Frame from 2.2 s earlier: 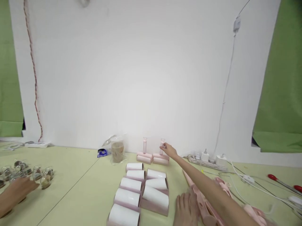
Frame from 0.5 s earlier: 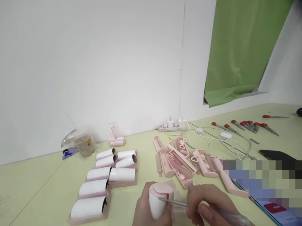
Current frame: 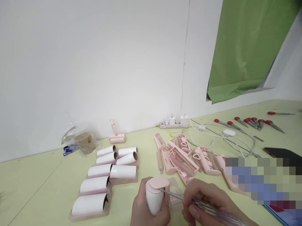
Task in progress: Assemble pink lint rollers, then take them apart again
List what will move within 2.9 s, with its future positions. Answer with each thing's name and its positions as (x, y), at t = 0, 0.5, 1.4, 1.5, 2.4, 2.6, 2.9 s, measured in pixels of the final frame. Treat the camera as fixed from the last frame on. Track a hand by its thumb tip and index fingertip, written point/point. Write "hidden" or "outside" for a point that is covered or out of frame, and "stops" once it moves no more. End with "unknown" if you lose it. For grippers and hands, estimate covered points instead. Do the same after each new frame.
clear-handled screwdriver: (203, 206) (186, 195) (202, 190) (193, 198) (173, 158) (175, 159) (178, 160)
white lint roll: (154, 200) (154, 184) (149, 178) (150, 183) (166, 169) (160, 166) (145, 166)
pink lint roller frame: (161, 185) (169, 186) hidden hidden hidden hidden hidden
round pink end cap: hidden (153, 171) (151, 171) (151, 175) (157, 187) (158, 190) (162, 199)
left hand: (166, 192)/(160, 185) (167, 177)/(160, 174) (155, 178)/(151, 173) (153, 183)/(152, 177) (174, 169)/(168, 156) (169, 164)/(159, 152) (155, 169)/(142, 149)
right hand: (188, 206)/(185, 206) (179, 189)/(163, 185) (184, 179)/(176, 181) (179, 191)/(172, 195) (168, 176)/(168, 152) (167, 196)/(162, 158) (173, 158)/(168, 158)

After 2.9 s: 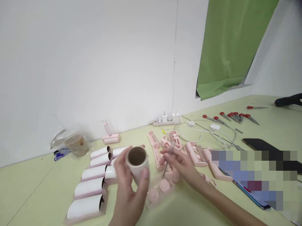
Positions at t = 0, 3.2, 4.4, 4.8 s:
clear-handled screwdriver: (169, 157) (204, 183) (182, 200) (185, 171)
white lint roll: (138, 166) (120, 189) stops
pink lint roller frame: hidden (163, 189) (155, 191) (155, 191)
left hand: (147, 169)/(134, 150) (161, 196)/(162, 185) (173, 202)/(174, 201) unknown
right hand: (165, 156)/(160, 156) (188, 182)/(182, 176) (169, 205)/(169, 200) unknown

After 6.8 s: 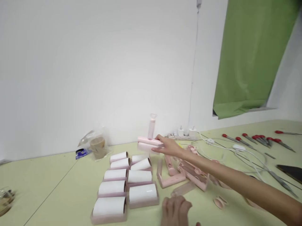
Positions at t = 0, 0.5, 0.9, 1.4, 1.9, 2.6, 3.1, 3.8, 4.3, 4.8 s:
clear-handled screwdriver: hidden (210, 201) (229, 161) (227, 208) (225, 223) (194, 220) outside outside (216, 185) (220, 170)
pink lint roller frame: (151, 142) (193, 206) (188, 173) (181, 215) (188, 206) (189, 206) (190, 210) (192, 215) stops
white lint roll: (149, 148) (193, 217) (188, 179) (170, 221) (180, 219) (175, 217) (176, 215) (177, 211) (189, 195) (179, 167)
clear plastic roller cover: (150, 151) (199, 224) (194, 191) (197, 187) stops
round pink end cap: hidden hidden hidden hidden hidden (179, 201) (181, 199) (184, 197) (190, 192) (196, 187)
left hand: (192, 216)/(190, 203) (191, 222)/(178, 196) (184, 197)/(168, 174) (172, 197)/(176, 201) (193, 216)/(183, 206) (193, 214)/(180, 212) unknown
right hand: (154, 149)/(156, 142) (202, 215)/(193, 192) (208, 158)/(205, 158) (211, 193)/(196, 180) (208, 224)/(207, 223) outside outside (203, 213)/(198, 216) (200, 193)/(201, 187) (206, 159)/(199, 162)

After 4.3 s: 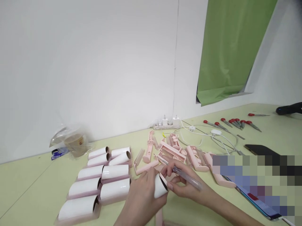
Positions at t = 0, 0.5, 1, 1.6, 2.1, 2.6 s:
clear-handled screwdriver: (183, 175) (190, 159) (170, 139) (170, 140) (172, 144) (175, 150)
white lint roll: (160, 186) (152, 160) (161, 152) (163, 150) (160, 156) (154, 150)
left hand: (162, 189)/(160, 180) (157, 163)/(152, 153) (168, 154)/(163, 144) (170, 153)/(157, 130) (165, 153)/(165, 140) (162, 145)/(148, 135)
right hand: (167, 184)/(169, 178) (177, 149)/(172, 152) (163, 162)/(164, 141) (159, 168)/(156, 148) (158, 170)/(156, 158) (172, 145)/(171, 150)

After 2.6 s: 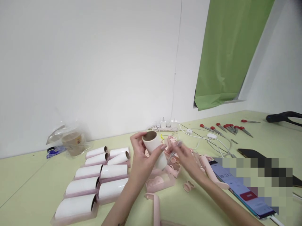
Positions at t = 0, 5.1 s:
white lint roll: (155, 149) (72, 220)

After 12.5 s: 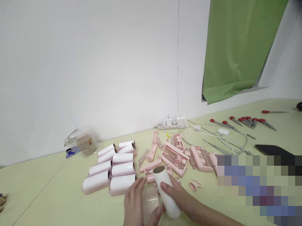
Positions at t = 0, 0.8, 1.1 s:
white lint roll: (167, 191) (151, 194) (151, 191)
round pink end cap: hidden (154, 158) (150, 168)
right hand: (160, 179)/(155, 178) (152, 155)/(149, 151) (149, 165)/(145, 164)

